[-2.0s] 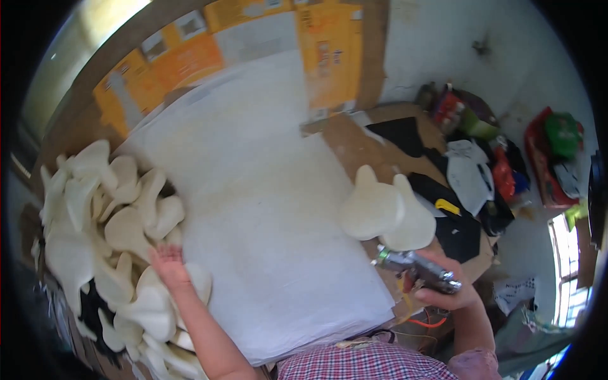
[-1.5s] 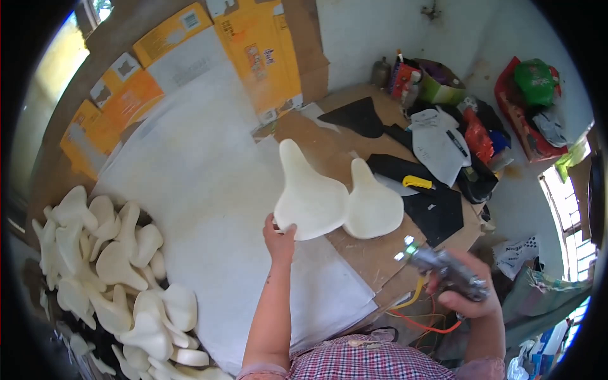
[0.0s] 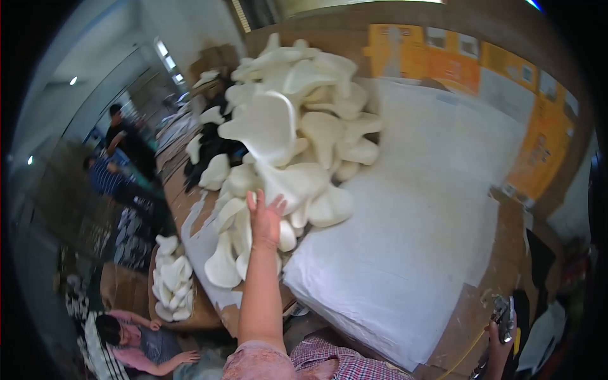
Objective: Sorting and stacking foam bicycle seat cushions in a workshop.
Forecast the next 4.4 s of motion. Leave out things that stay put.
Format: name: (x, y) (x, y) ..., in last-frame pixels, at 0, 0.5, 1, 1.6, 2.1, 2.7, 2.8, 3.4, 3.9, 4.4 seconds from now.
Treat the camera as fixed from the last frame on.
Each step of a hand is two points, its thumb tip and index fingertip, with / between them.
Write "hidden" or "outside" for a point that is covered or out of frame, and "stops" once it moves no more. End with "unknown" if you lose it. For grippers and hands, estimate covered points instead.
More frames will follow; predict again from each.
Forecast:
metal spray gun: (503, 318) (471, 295) stops
white foam seat cushion: hidden (286, 360) (286, 360) (286, 360) (278, 364) outside outside (175, 377) (174, 336) hidden
white foam seat cushion: hidden (264, 349) (264, 349) (264, 349) (261, 350) (189, 374) (181, 372) (195, 316) (168, 268) (181, 252)
left hand: (262, 194)/(252, 191) (195, 358)/(195, 357) outside (293, 358)/(281, 359) (282, 368)/(277, 367) outside outside outside (147, 350)/(148, 338) (161, 261)/(169, 253)
right hand: (493, 326)/(506, 309) (353, 326)/(350, 312) (291, 360)/(290, 355) (281, 348)/(282, 339) (276, 346)/(270, 341) (218, 366)/(205, 365) (212, 366)/(199, 365) (224, 301)/(210, 298) (204, 264)/(197, 262) (219, 256)/(210, 252)

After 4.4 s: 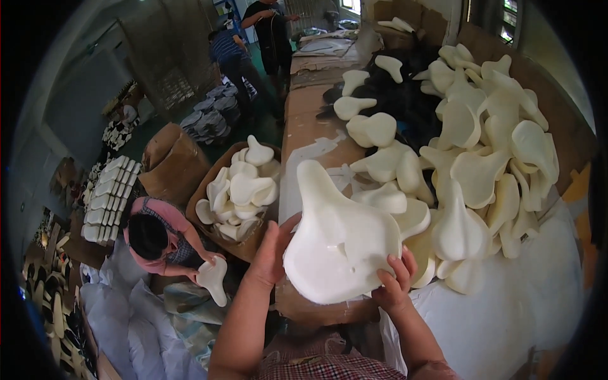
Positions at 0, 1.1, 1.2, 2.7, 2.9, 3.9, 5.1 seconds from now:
white foam seat cushion: (337, 242) (298, 295) (297, 300) (274, 276) (340, 307) (459, 359) hidden
white foam seat cushion: hidden hidden hidden (302, 279) (369, 314) outside (462, 323)
left hand: (295, 231)/(304, 215) (270, 308)/(270, 289) (281, 320)/(282, 302) (272, 289)/(276, 284) (318, 324)/(323, 308) (439, 359)/(451, 342) (455, 300)/(454, 274)
right hand: (377, 275)/(377, 271) (320, 313)/(320, 299) (321, 318)/(322, 305) outside outside unknown

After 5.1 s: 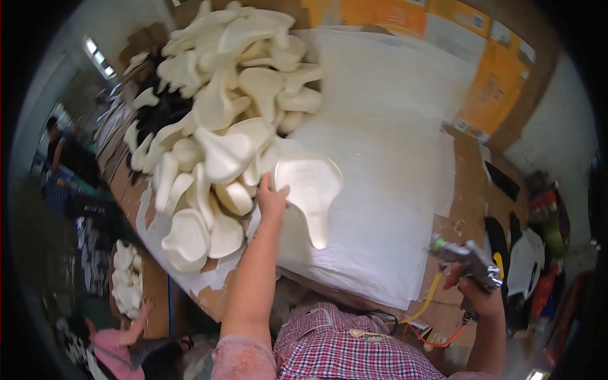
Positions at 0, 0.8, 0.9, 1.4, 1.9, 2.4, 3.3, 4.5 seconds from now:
white foam seat cushion: hidden (234, 333) (234, 333) (245, 322) (234, 329) (199, 356) (330, 225) hidden
green striped woven sack: (232, 375) (232, 375) (232, 375) (232, 375) (232, 375) (232, 375) (232, 375) outside
left hand: (281, 185)/(263, 172) outside outside (293, 357)/(293, 355) (264, 342)/(268, 342) (219, 358)/(217, 357) (241, 317)/(249, 311) outside
right hand: (457, 286)/(459, 251) (271, 277)/(261, 268) (250, 310)/(242, 305) (259, 321)/(252, 313) (252, 325)/(248, 321) (208, 341)/(200, 330) (373, 239)/(369, 235) outside

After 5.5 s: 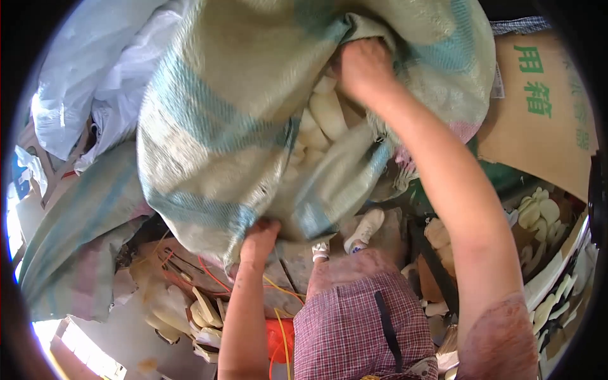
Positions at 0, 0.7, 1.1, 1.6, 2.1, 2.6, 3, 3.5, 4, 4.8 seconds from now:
green striped woven sack: (295, 109) (304, 109) (304, 111) (306, 105) (315, 81) (315, 81) (315, 81) hidden hidden hidden
stack of white foam seat cushions: (318, 122) (318, 122) (318, 122) (268, 158) (252, 141) (187, 322) hidden hidden outside outside
left hand: (277, 223)/(275, 227) (277, 200)/(277, 204) (277, 181)/(255, 186) (271, 194)/(252, 187) (256, 157)/(232, 151) (159, 331)/(142, 297) unknown
right hand: (340, 64)/(344, 61) (312, 96)/(316, 83) (307, 107)/(295, 92) (282, 99)/(272, 86) (255, 101)/(257, 82) (223, 243)/(222, 211) outside unknown

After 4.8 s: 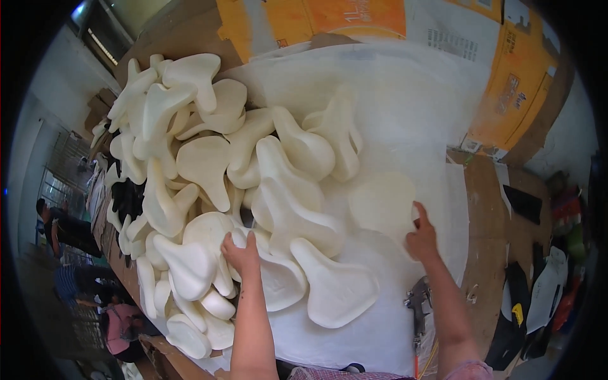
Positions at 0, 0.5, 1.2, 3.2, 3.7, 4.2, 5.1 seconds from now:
white foam seat cushion: (385, 202) (450, 180) hidden hidden hidden hidden hidden
white foam seat cushion: (334, 288) (334, 288) (437, 184) hidden hidden hidden hidden
white foam seat cushion: (274, 275) (266, 281) (285, 218) hidden hidden hidden hidden
left hand: (254, 235)/(229, 233) (252, 259)/(231, 250) (247, 181)/(248, 177) outside outside outside outside
right hand: (415, 233)/(417, 203) (345, 258)/(343, 227) (456, 191)/(456, 177) outside outside outside outside

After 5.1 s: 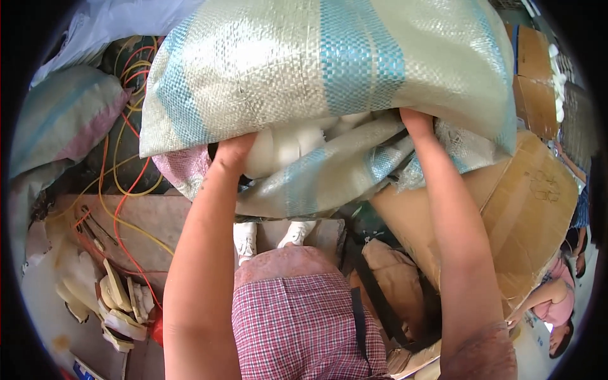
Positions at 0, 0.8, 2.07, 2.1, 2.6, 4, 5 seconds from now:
green striped woven sack: (323, 90) (348, 89) hidden hidden hidden hidden hidden
stack of white foam seat cushions: (299, 141) (298, 225) outside outside outside stops
left hand: (271, 123)/(252, 97) (151, 212)/(185, 186) outside outside outside outside outside
right hand: (395, 84)/(408, 66) (388, 185)/(393, 161) outside outside outside outside outside

